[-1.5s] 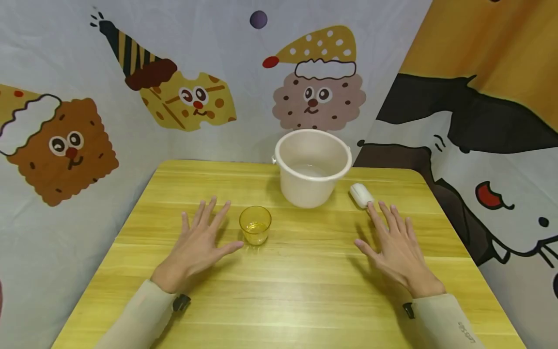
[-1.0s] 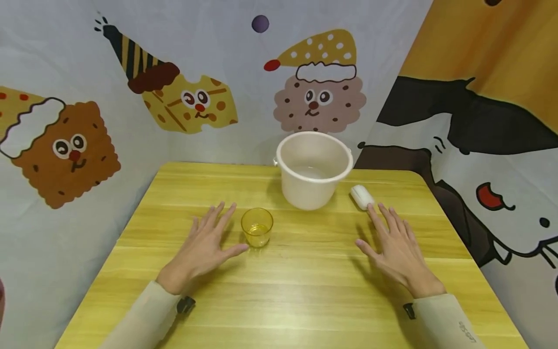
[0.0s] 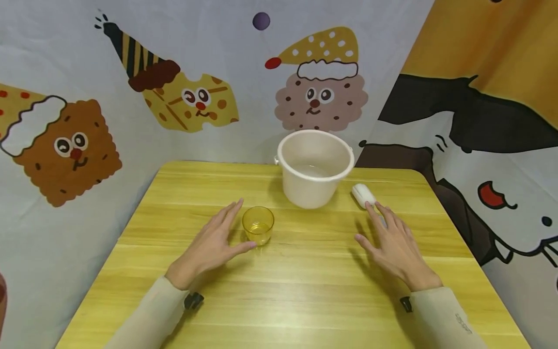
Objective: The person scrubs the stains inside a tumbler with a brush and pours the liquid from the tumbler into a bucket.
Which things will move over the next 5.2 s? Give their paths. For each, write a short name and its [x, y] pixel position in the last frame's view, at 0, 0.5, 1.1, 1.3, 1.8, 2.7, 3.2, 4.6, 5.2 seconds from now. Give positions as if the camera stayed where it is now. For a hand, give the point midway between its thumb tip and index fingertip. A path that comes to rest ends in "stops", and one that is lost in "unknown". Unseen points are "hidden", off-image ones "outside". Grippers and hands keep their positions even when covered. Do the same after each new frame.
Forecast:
sponge brush with white head and blue handle: [373, 208] [373, 208] [373, 208] [373, 208] [373, 208] [373, 208] [373, 208] [380, 222] [379, 223]
left hand: [250, 222] [251, 221] [252, 222] [252, 222] [256, 222] [260, 222] stops
right hand: [364, 220] [364, 220] [365, 220] [365, 220] [367, 219] [371, 218] [374, 217] [380, 222] [381, 224]

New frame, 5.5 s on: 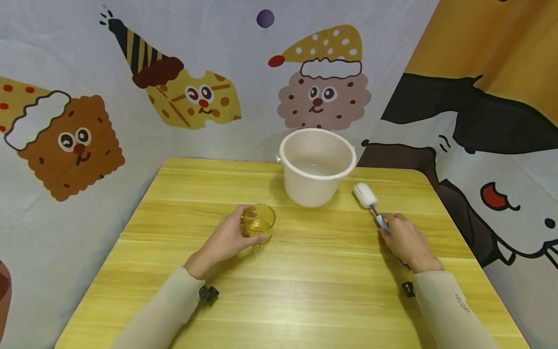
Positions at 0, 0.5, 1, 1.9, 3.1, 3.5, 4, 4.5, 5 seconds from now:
sponge brush with white head and blue handle: [382, 222] [383, 221] [385, 219] [387, 218] [389, 219] [390, 220] [392, 222] [394, 227] [391, 232]

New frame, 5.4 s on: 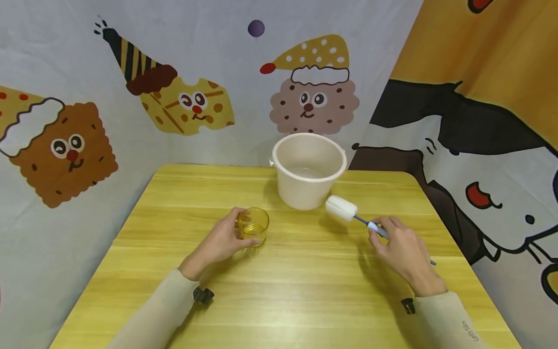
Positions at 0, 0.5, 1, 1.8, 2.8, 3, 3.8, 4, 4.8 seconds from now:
sponge brush with white head and blue handle: [378, 229] [373, 227] [367, 225] [360, 223] [349, 220] [347, 220] [339, 215] [336, 215] [319, 212]
right hand: [374, 230] [369, 228] [363, 226] [355, 224] [345, 221] [343, 222] [336, 217] [332, 217] [313, 215]

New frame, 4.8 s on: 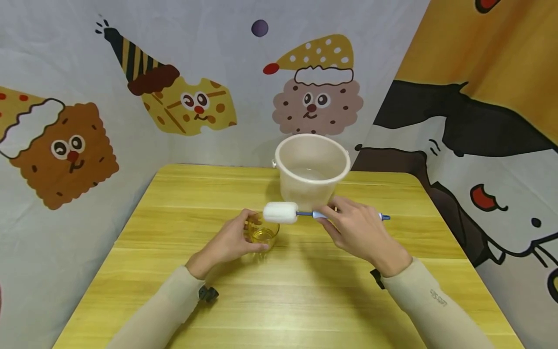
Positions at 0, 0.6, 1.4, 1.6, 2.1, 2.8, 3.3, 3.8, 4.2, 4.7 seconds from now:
sponge brush with white head and blue handle: [323, 214] [317, 206] [308, 203] [305, 201] [295, 201] [283, 202] [281, 202] [282, 192] stops
right hand: [317, 218] [310, 209] [302, 206] [302, 205] [294, 204] [283, 210] [279, 211] [280, 200] stops

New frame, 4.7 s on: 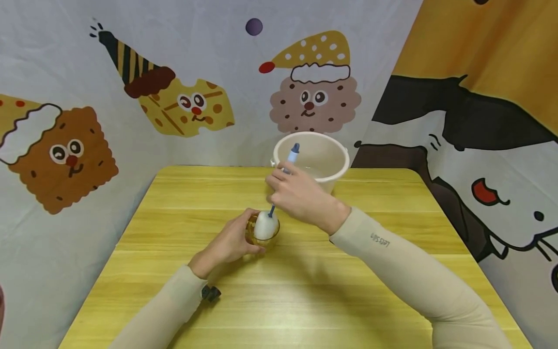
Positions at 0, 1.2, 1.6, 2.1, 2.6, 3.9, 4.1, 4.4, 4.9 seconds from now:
right hand: [276, 198] [279, 199] [278, 199] [277, 203] [277, 205] [274, 212] [273, 212] [270, 210] [268, 206]

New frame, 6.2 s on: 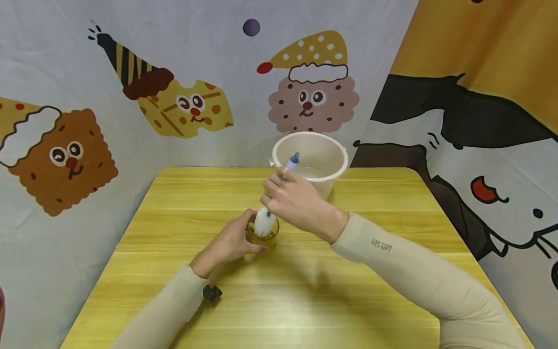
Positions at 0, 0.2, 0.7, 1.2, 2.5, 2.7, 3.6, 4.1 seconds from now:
right hand: [275, 199] [276, 199] [280, 204] [279, 209] [265, 206] [265, 205] [273, 201] [277, 202]

